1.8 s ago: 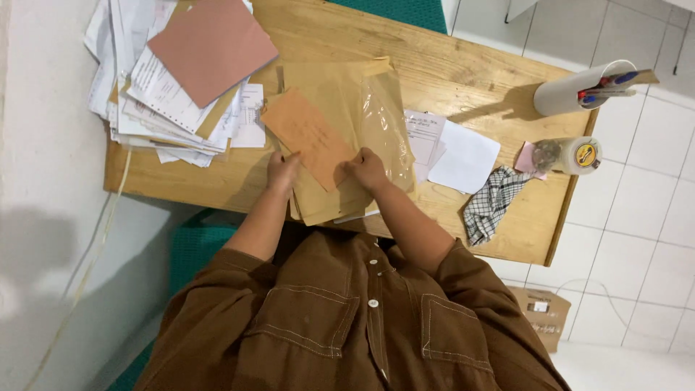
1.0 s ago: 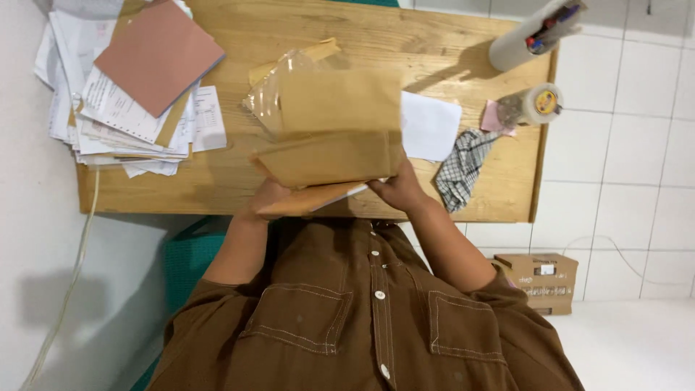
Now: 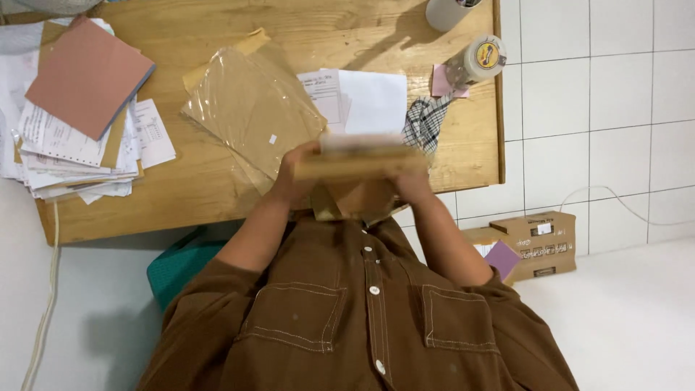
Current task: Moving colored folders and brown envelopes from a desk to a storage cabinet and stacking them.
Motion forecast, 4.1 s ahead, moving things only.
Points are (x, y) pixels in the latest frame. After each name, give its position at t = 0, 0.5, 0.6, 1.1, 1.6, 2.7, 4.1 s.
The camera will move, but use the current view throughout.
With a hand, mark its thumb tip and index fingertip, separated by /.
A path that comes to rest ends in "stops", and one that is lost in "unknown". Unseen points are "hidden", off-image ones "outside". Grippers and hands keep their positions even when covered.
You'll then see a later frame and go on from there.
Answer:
bunch of brown envelopes with a small orange one: (358, 174) (381, 135) (382, 134) (382, 135) (372, 130) (372, 130) (400, 119)
plastic-wrapped pack of brown envelopes: (253, 111) (253, 111) (253, 111) (253, 111) (248, 119) (223, 182) (227, 172)
white envelopes: (362, 141) hidden hidden hidden hidden hidden (362, 157)
left hand: (321, 151)/(331, 148) (358, 153)/(352, 151) (356, 149)/(351, 150) (368, 160)/(362, 154) (253, 164)/(245, 162) (211, 200)/(212, 183) (203, 192)/(205, 171)
right hand: (393, 170)/(405, 158) (392, 160)/(412, 147) (392, 165)/(411, 151) (411, 156)/(422, 144) (311, 138)/(314, 117) (315, 152)/(330, 124) (407, 147)/(420, 127)

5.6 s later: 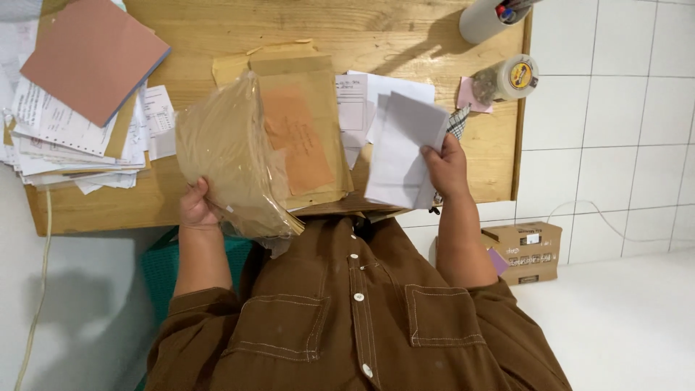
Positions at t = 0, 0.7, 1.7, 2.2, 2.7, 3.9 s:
plastic-wrapped pack of brown envelopes: (231, 161) (288, 131) (227, 176) (297, 211) (350, 158) (604, 299)
large yellow-brown envelopes: (233, 67) (233, 67) (193, 137) (257, 210) (284, 66) (579, 244)
white envelopes: (404, 150) hidden hidden (260, 182) hidden hidden
left hand: (200, 176)/(202, 151) (271, 153)/(234, 141) (230, 191)/(220, 168) (225, 196)/(238, 181) (305, 173)/(290, 145) (539, 306)/(548, 273)
right hand: (425, 148)/(431, 135) (328, 125)/(339, 119) (296, 188)/(292, 178) (316, 201)/(301, 170) (377, 191)/(393, 166) (582, 336)/(609, 324)

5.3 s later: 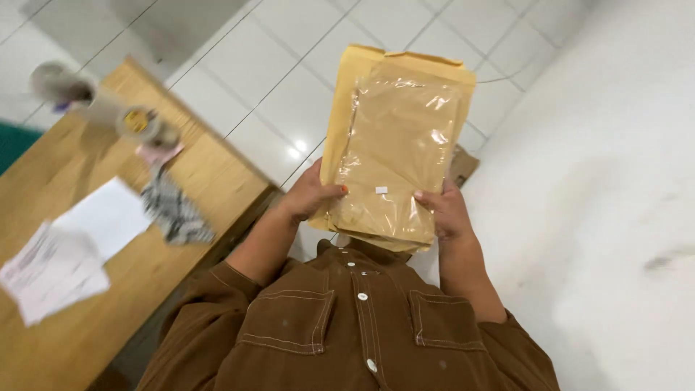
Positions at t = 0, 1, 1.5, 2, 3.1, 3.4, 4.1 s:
plastic-wrapped pack of brown envelopes: (396, 157) outside outside outside outside outside outside
large yellow-brown envelopes: (345, 98) outside outside outside outside outside outside
left hand: (346, 193)/(339, 163) outside outside outside outside outside outside
right hand: (411, 194)/(424, 166) outside outside outside outside outside outside

